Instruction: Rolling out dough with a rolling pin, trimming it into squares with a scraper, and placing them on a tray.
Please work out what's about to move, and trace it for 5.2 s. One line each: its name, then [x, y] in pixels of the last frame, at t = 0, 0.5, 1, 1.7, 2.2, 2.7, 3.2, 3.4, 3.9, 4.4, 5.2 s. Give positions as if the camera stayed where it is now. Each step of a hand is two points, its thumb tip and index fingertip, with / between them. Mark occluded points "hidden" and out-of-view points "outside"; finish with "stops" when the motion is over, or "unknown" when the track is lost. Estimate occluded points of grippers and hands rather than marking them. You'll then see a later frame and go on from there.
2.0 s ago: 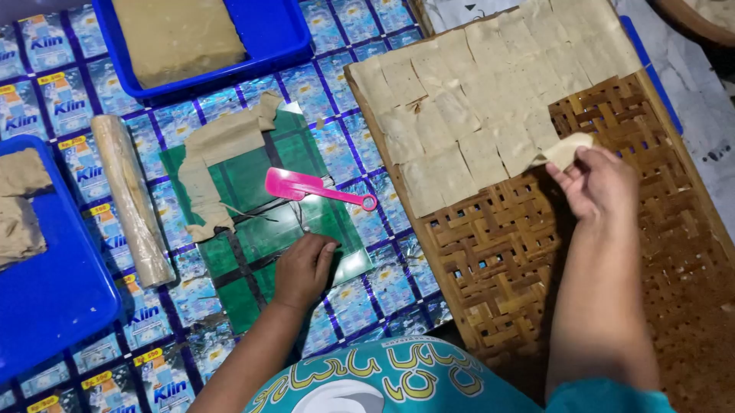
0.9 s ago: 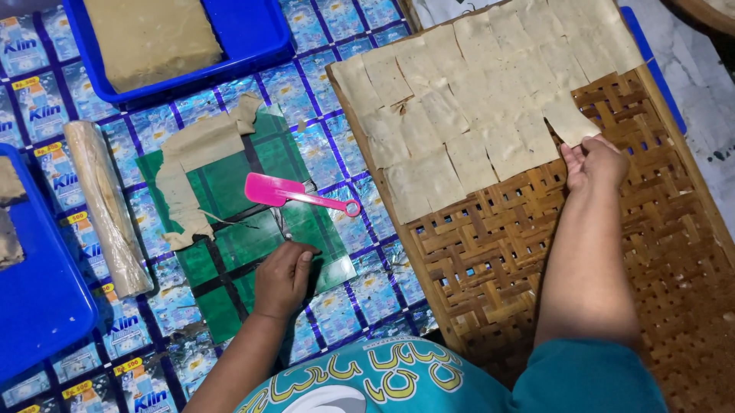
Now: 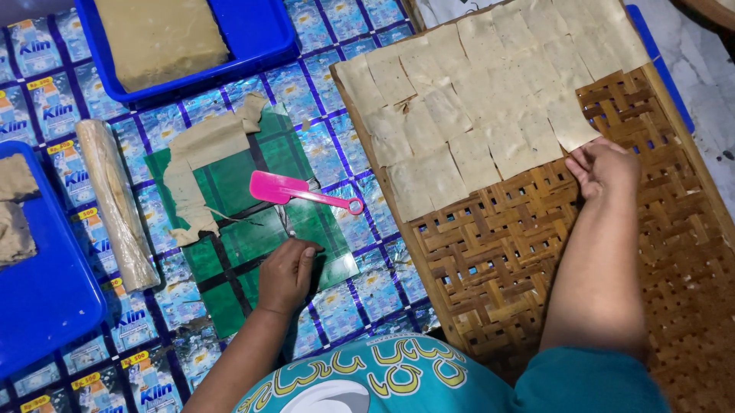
plastic-wrapped rolling pin: [117, 205] [117, 205] [117, 205] [117, 205] [117, 205] [151, 194] [213, 162] [215, 164] [226, 170] [220, 163] [210, 155]
pink plastic scraper: [302, 194] [302, 194] [286, 192] [226, 110] [235, 146] [212, 258] stops
thin dough square: [572, 126] [552, 121] stops
thin dough sheet with ragged edges: [204, 143] [204, 143] [204, 143] [177, 134] [129, 161] [54, 169] [54, 169] [55, 156] [102, 156] [103, 143] [127, 165]
left hand: [311, 250]/[318, 251] [314, 244]/[320, 246] [214, 239]/[226, 235] [160, 150]/[155, 124] [169, 197]/[169, 184] [124, 243]/[86, 208] [165, 174]/[141, 171] [130, 153]/[131, 175] [124, 145]/[138, 165] [121, 160]/[105, 131] [111, 142]/[78, 111]
right hand: [595, 146]/[594, 139] [414, 178]/[413, 178] [320, 191]/[325, 185] [265, 127]/[265, 122] [279, 157]/[269, 148] [246, 189]/[234, 176] [205, 113]/[231, 119] [211, 114]/[237, 127] [223, 114]/[240, 116] [221, 121]/[216, 92] [185, 83]/[187, 42]

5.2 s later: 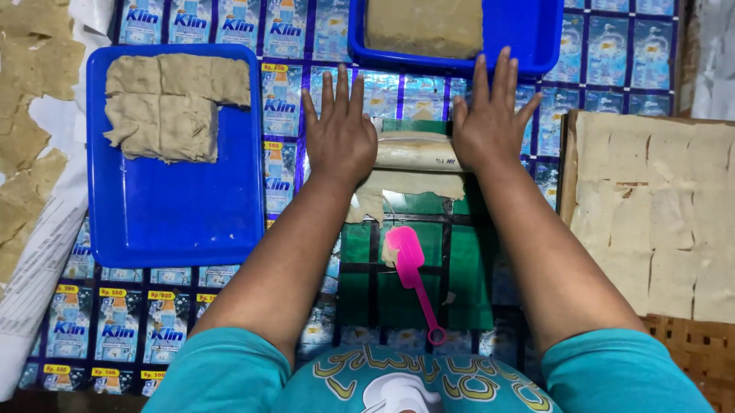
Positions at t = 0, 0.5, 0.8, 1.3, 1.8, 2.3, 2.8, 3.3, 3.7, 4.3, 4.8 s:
plastic-wrapped rolling pin: [413, 156] [414, 156] [409, 170] [402, 193] [410, 156] [400, 152] [381, 174] [395, 181] [367, 273] [366, 313] [376, 278]
pink plastic scraper: [416, 280] [416, 280] [416, 280] [416, 280] [416, 280] [416, 280] [416, 280] [416, 280] [391, 256] [416, 303] [414, 230]
thin dough sheet with ragged edges: [411, 179] [409, 174] [408, 153] [408, 174] [407, 179] [397, 175] [380, 160] [398, 185] stops
left hand: [364, 118]/[355, 77] [367, 129]/[363, 85] [370, 158]/[367, 128] [367, 196]/[364, 164] [366, 121]/[351, 83] [353, 116]/[340, 76] [343, 172]/[335, 144] [339, 196]/[338, 172] [300, 291]/[299, 270] [302, 314]/[312, 297] [353, 252]/[339, 212]
right hand: [460, 96]/[486, 57] [454, 114]/[476, 68] [447, 151]/[460, 121] [440, 185]/[464, 150] [457, 102]/[479, 58] [439, 95]/[465, 52] [414, 162]/[426, 125] [428, 213]/[443, 196] [420, 292]/[423, 292] [442, 304]/[424, 285] [438, 234]/[419, 216]

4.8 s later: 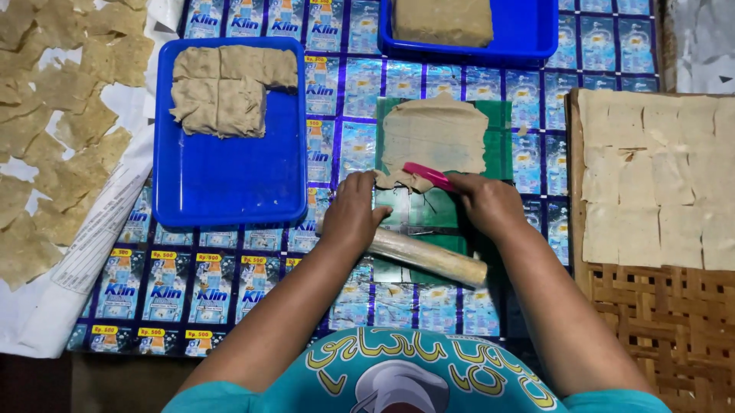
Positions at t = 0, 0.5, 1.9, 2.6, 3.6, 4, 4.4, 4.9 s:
plastic-wrapped rolling pin: [405, 249] [405, 249] [402, 264] [430, 173] [428, 188] [431, 178] [424, 154] [428, 127]
pink plastic scraper: [446, 182] [448, 188] [534, 180] stops
thin dough sheet with ragged edges: [433, 138] [433, 138] [433, 138] [439, 128] [438, 146] [435, 143] [428, 164] [428, 152]
left hand: [387, 213]/[373, 176] [393, 194]/[387, 170] [383, 276]/[385, 242] [406, 147]/[394, 119] [403, 181]/[392, 148] [396, 187]/[399, 153] [396, 131]/[387, 102] [383, 81]/[376, 34]
right hand: [466, 193]/[447, 178] [452, 200]/[448, 191] [452, 293]/[444, 256] [470, 155]/[484, 128] [465, 187]/[493, 150] [484, 191]/[478, 162] [451, 136]/[476, 103] [450, 70]/[469, 32]

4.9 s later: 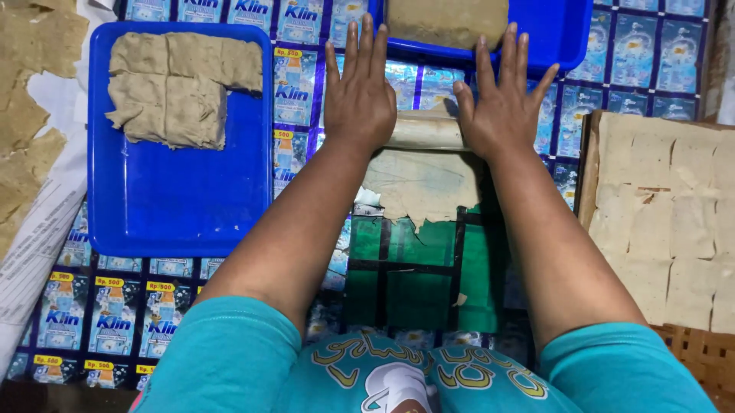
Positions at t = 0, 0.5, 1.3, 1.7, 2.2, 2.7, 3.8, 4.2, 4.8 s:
plastic-wrapped rolling pin: [426, 133] [430, 160] [358, 136] stops
pink plastic scraper: [524, 189] [524, 189] [550, 195] [470, 228] [463, 217] [468, 187] [407, 217] [407, 208] [413, 169]
thin dough sheet with ragged edges: [423, 168] [428, 180] [435, 147] stops
left hand: [380, 83]/[376, 27] [409, 143]/[402, 103] [355, 192]/[330, 157] [360, 203]/[348, 168] [361, 203]/[349, 169] stops
right hand: [458, 81]/[485, 37] [458, 155]/[489, 114] [533, 218]/[550, 207] [468, 241]/[477, 241] [459, 228]/[466, 229] [465, 196]/[471, 197] [405, 229]/[415, 221] [402, 221]/[415, 209] [409, 177]/[421, 171]

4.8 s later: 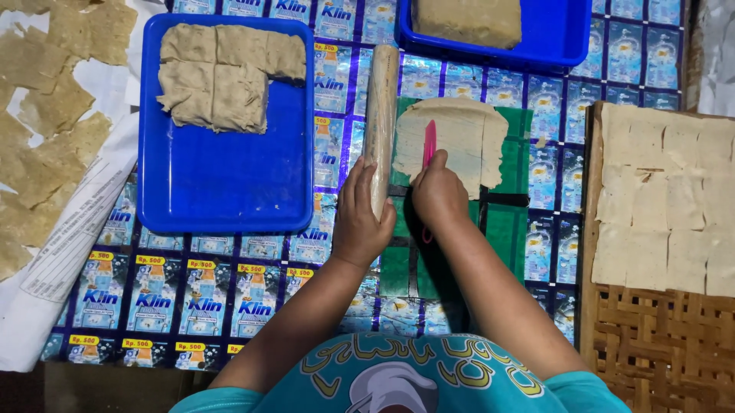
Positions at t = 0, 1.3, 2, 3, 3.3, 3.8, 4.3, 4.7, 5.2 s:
plastic-wrapped rolling pin: [379, 131] [395, 119] [396, 121] stops
pink plastic scraper: [428, 164] [566, 126] [542, 120] [484, 122] [550, 186] [548, 155] [546, 156] [539, 137] [543, 174]
left hand: [386, 199]/[376, 164] [395, 184]/[385, 153] [395, 187]/[387, 155] stops
right hand: [425, 171]/[436, 166] [551, 126]/[554, 129] [524, 126]/[530, 124] [475, 131]/[475, 125] [543, 190]/[530, 171] [530, 152]/[527, 149] [544, 136]/[542, 152] [537, 148]/[524, 126] [544, 181]/[545, 180]

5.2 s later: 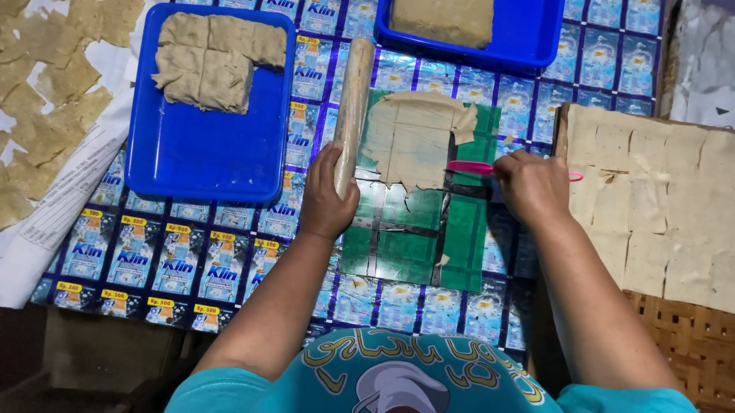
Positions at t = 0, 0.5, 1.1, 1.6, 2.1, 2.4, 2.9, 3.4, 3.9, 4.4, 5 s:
pink plastic scraper: [501, 171] [489, 162] [456, 156] [436, 159] [458, 211] [415, 218] [484, 200] [482, 166] [493, 170] [461, 201] hidden
thin dough square: hidden hidden hidden [415, 143] [415, 143] [415, 143] [415, 143] [437, 143] [428, 139] [381, 112] [465, 190]
left hand: [352, 181]/[341, 150] [351, 181]/[340, 150] [349, 182]/[337, 150] [348, 182]/[336, 150] [348, 181]/[337, 150] [346, 181]/[337, 151] [355, 182]/[334, 150] [442, 178]/[427, 136] [426, 141]/[428, 131] [388, 105]/[380, 102] [471, 175]/[470, 177]
right hand: [502, 178]/[502, 177] [487, 167]/[490, 170] [454, 161]/[455, 162] [431, 165]/[435, 162] [453, 211]/[450, 225] [423, 238]/[413, 208] [487, 204]/[472, 199] [482, 166]/[467, 170] [490, 178]/[477, 164] [455, 206]/[453, 189] [519, 202]/[506, 190]

